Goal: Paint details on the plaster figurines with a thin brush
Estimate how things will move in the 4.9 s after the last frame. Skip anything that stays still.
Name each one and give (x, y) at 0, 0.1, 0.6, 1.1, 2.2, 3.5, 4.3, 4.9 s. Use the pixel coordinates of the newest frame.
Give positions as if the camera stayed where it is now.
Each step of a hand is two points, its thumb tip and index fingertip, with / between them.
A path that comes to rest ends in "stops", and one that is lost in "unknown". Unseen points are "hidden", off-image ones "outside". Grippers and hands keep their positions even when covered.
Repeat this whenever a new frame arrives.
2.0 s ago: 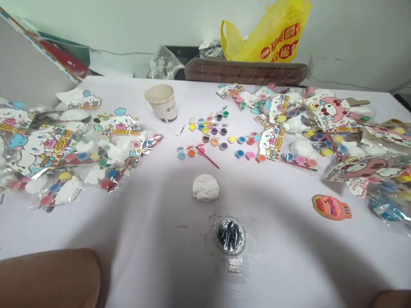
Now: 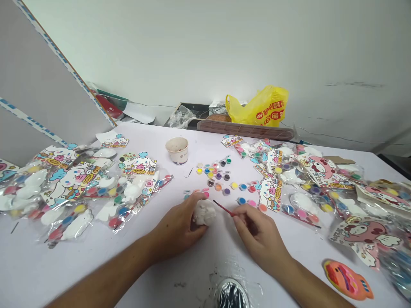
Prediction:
white plaster figurine: (205, 213) (205, 214) (206, 216) (206, 220) (215, 222) (215, 222) (216, 223) (212, 227)
thin red paintbrush: (227, 211) (228, 209) (229, 211) (233, 204) (224, 180) (219, 185) (240, 201) (240, 232)
left hand: (203, 226)/(208, 201) (204, 227)/(208, 202) (208, 233)/(208, 206) (207, 236)/(208, 208) (210, 242)/(211, 218) stops
right hand: (236, 217)/(233, 224) (236, 216)/(234, 223) (236, 214)/(234, 224) (242, 205)/(242, 212) (226, 179)/(232, 189) (220, 185)/(228, 195) (248, 201)/(258, 220) (249, 228)/(261, 248)

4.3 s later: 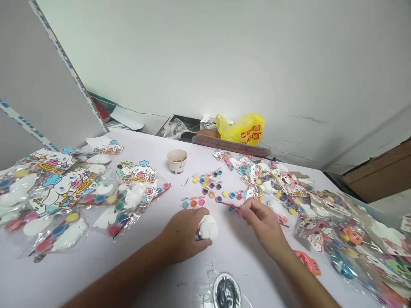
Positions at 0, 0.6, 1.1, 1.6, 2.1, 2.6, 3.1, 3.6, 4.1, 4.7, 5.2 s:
thin red paintbrush: (232, 205) (232, 232) (230, 233) stops
right hand: (240, 204)/(247, 219) (240, 227)/(248, 244) (237, 227)/(247, 243) stops

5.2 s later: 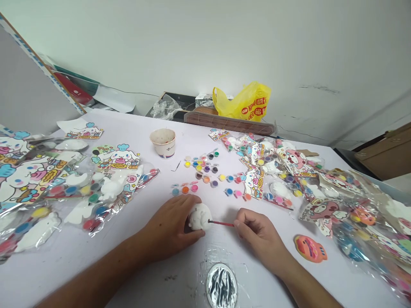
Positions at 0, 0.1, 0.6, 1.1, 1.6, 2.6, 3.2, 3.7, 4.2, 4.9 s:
white plaster figurine: (200, 217) (200, 217) (199, 217) (200, 217) (200, 218) (200, 218) (200, 219) (207, 226) stops
thin red paintbrush: (226, 223) (226, 223) (226, 222) (226, 222) (226, 222) (226, 224) (225, 224) (220, 228) stops
left hand: (201, 232)/(202, 209) (200, 232)/(201, 208) (201, 232)/(202, 208) (201, 232)/(201, 209) (201, 232)/(202, 209) (200, 232)/(201, 209) (201, 233)/(202, 210) (206, 244)/(210, 217) stops

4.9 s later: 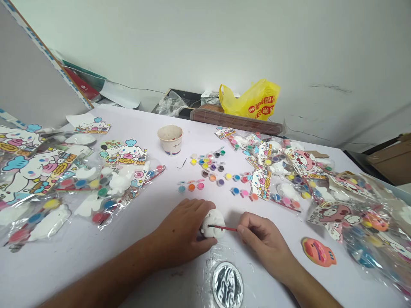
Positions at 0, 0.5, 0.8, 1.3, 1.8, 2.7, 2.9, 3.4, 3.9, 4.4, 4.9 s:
left hand: (212, 241)/(216, 215) (212, 241)/(216, 216) (212, 240)/(216, 215) (211, 241)/(216, 215) (211, 241)/(215, 216) (211, 241)/(215, 214) (211, 241)/(215, 214) (210, 239)/(216, 213) (208, 235)/(214, 209) stops

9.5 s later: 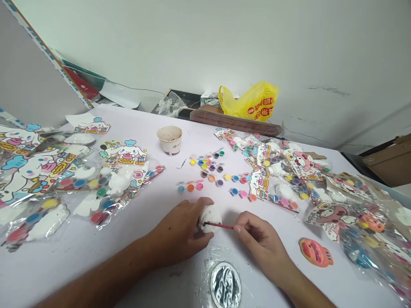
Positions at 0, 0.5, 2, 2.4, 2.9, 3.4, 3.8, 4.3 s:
thin red paintbrush: (223, 226) (223, 226) (231, 219) (234, 220) (229, 223) stops
right hand: (234, 224)/(240, 239) (234, 224)/(240, 239) (242, 216)/(247, 236) (244, 217)/(251, 234) (239, 219)/(249, 237) stops

